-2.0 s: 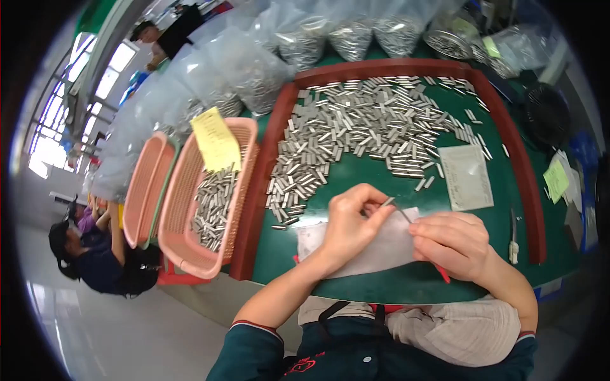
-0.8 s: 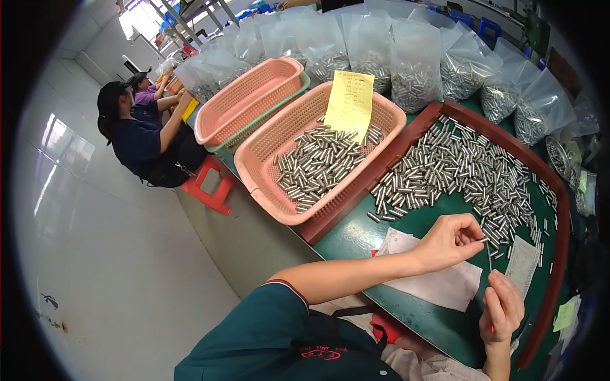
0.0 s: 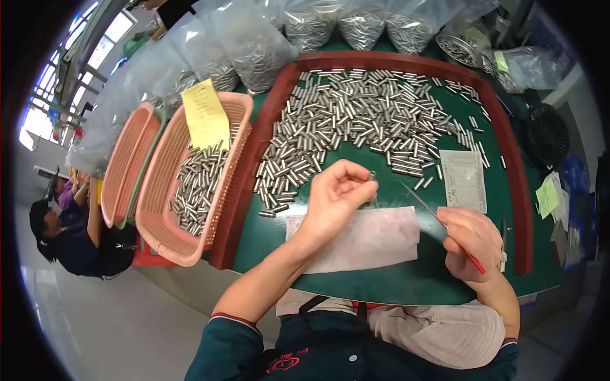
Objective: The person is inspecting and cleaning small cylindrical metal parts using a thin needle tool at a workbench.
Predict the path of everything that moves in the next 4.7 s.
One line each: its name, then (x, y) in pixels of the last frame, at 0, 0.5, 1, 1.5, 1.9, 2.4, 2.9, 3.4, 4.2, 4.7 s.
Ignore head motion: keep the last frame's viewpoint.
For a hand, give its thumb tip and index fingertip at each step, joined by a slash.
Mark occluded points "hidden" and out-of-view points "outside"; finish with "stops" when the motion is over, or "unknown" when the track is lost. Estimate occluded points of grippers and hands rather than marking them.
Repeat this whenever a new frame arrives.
red-handled needle file: (442, 224) (422, 222) (420, 224) (428, 215) (431, 214) (429, 219) (438, 223) (427, 223) (437, 214) (435, 217)
small metal cylinder: (372, 175) (380, 192) (385, 194) (385, 185) (387, 182) (395, 190) (384, 186) (383, 192) (370, 170) (379, 181)
left hand: (372, 185)/(367, 179) (380, 201)/(376, 191) (380, 201)/(378, 195) (381, 194)/(373, 190) (384, 191)/(378, 185) (388, 195)/(383, 191) (380, 193)/(382, 186) (377, 197)/(380, 191) (362, 174)/(366, 169) (370, 182)/(376, 181)
right hand: (430, 239)/(446, 226) (417, 246)/(428, 234) (421, 237)/(425, 229) (432, 227)/(434, 215) (434, 225)/(435, 215) (435, 231)/(435, 228) (431, 239)/(447, 231) (421, 245)/(432, 234) (439, 230)/(442, 224) (437, 232)/(443, 228)

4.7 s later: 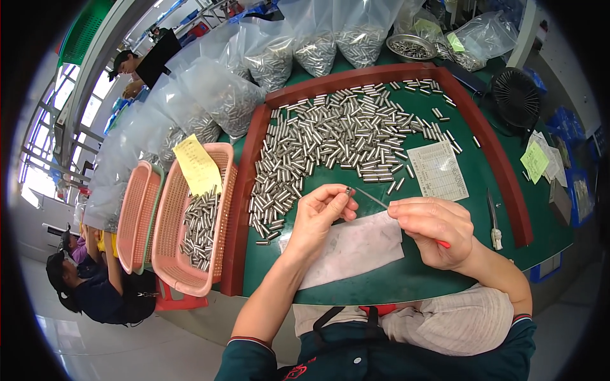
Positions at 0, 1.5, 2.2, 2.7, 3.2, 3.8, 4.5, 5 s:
red-handled needle file: (393, 211) (414, 198) (413, 199) (408, 203) (392, 215) (408, 229) (401, 229) (401, 229)
small metal cylinder: (350, 192) (356, 200) (355, 201) (354, 205) (356, 204) (344, 196) (342, 200) (339, 191)
left hand: (341, 195)/(348, 193) (349, 203)/(354, 201) (353, 206)/(353, 202) (356, 211)/(349, 203) (355, 211)/(352, 202) (336, 192)/(348, 197) (329, 194)/(332, 197) (328, 194)/(328, 195)
right hand: (400, 225)/(402, 220) (418, 197)/(416, 191) (417, 200)/(417, 195) (415, 201)/(412, 198) (399, 228)/(399, 225) (401, 227)/(400, 222) (393, 228)/(391, 224) (394, 228)/(391, 224)

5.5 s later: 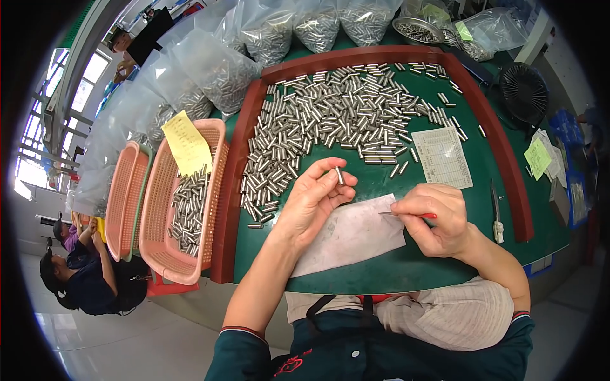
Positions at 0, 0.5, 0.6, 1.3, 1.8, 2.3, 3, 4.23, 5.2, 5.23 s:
red-handled needle file: (408, 214) (408, 213) (410, 211) (411, 199) (415, 195) (416, 199) (410, 205) (412, 207) (398, 204) (398, 204)
small metal cylinder: (339, 175) (304, 210) (273, 258) (265, 296) (270, 298) (274, 296) hidden hidden hidden hidden
left hand: (332, 170)/(340, 162) (286, 206)/(298, 201) (251, 252)/(269, 249) (254, 296)/(263, 295) (260, 298)/(269, 297) (265, 297)/(272, 296) (308, 264)/(300, 263) (362, 162)/(355, 161) (322, 182)/(328, 172) (325, 182)/(330, 171)
right hand: (399, 212)/(397, 209) (404, 210)/(400, 206) (409, 208)/(402, 204) (427, 194)/(416, 188) (428, 190)/(417, 183) (428, 192)/(416, 185) (410, 199)/(401, 194) (401, 205)/(398, 203) (389, 212)/(391, 208) (389, 213)/(391, 209)

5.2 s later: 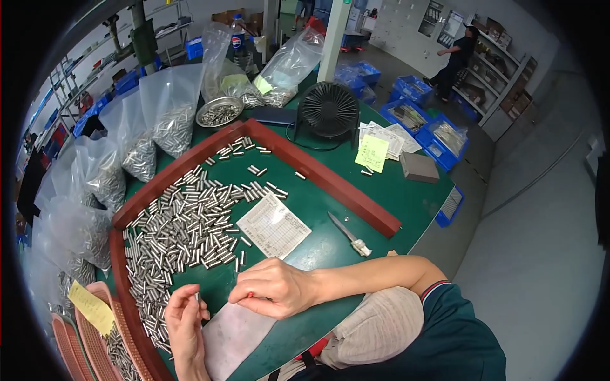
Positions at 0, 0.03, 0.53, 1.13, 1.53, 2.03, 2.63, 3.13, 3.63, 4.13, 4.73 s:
red-handled needle file: (244, 291) (244, 292) (245, 295) (245, 297) (256, 299) (248, 303) (253, 298) (242, 296) (247, 298) (246, 298) (248, 310)
small metal cylinder: (198, 297) (199, 297) (217, 283) (222, 286) (228, 286) (218, 283) (216, 286) (215, 285) (210, 282) (214, 281) (194, 278)
left hand: (191, 298)/(192, 287) (193, 297)/(193, 286) (215, 291)/(216, 286) (221, 293)/(219, 289) (228, 294)/(225, 290) (220, 290)/(215, 286) (210, 287)/(222, 282) (212, 291)/(219, 283) (208, 288)/(216, 282) (211, 289)/(220, 282) (200, 285)/(204, 279)
right hand: (243, 300)/(238, 299) (244, 300)/(238, 299) (260, 309)/(252, 307) (259, 306)/(251, 309) (263, 317)/(253, 307) (262, 318)/(252, 310) (264, 318)/(257, 308) (258, 311)/(246, 306) (262, 320)/(258, 308) (259, 317)/(254, 304) (267, 324)/(266, 317)

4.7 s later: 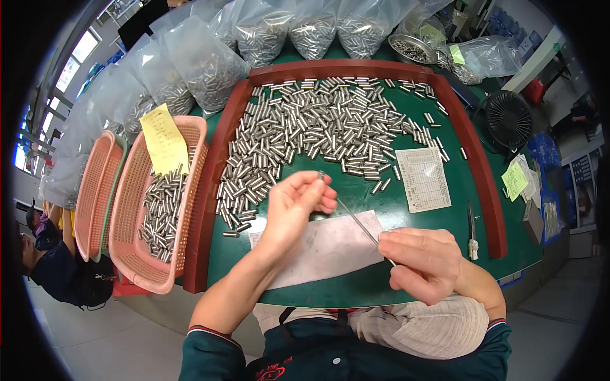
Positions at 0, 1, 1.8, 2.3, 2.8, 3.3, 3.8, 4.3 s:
red-handled needle file: (376, 243) (384, 228) (384, 225) (449, 189) (441, 64) (422, 69) (447, 86) (463, 96)
small metal cylinder: (320, 176) (340, 199) (331, 205) (326, 188) (332, 190) (337, 195) (330, 193) (329, 194)
blue plastic basket: hidden hidden (306, 29) (306, 29) (306, 38) (306, 40) (326, 23) (341, 11)
batch of metal cylinders: hidden hidden (283, 16) (283, 16) (353, 77) (354, 79) (369, 73) (378, 64)
left hand: (324, 186)/(329, 184) (341, 205)/(338, 197) (328, 212)/(325, 204) (328, 196)/(323, 187) (333, 198)/(328, 190) (337, 202)/(333, 193) (331, 200)/(328, 192) (329, 201)/(326, 192)
right hand: (383, 267)/(394, 261) (379, 250)/(391, 242) (386, 248)/(394, 246) (468, 179)/(448, 177) (413, 57)/(417, 78) (393, 74)/(400, 78) (415, 82)/(417, 87) (429, 85)/(430, 88)

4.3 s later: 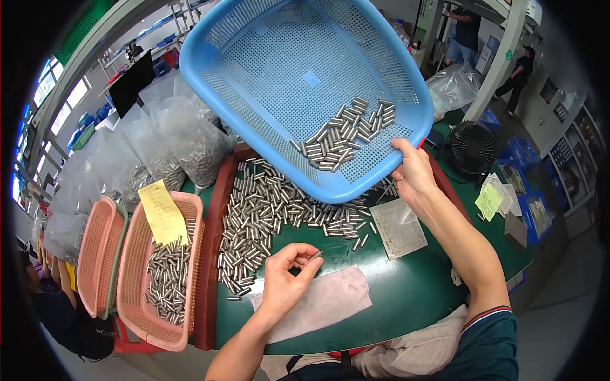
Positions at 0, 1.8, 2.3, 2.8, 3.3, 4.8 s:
small metal cylinder: (315, 255) hidden (316, 258) (327, 256) (329, 258) (352, 259)
blue plastic basket: (307, 88) (296, 99) (293, 78) (270, 97) (276, 78) hidden
batch of metal cylinders: (343, 135) (336, 143) (340, 131) (324, 161) hidden hidden
right hand: (391, 141)/(392, 143) (388, 148)/(389, 151) (386, 139)/(387, 145) (383, 121)/(379, 125) (389, 114)/(383, 115) (130, 31)/(128, 46)

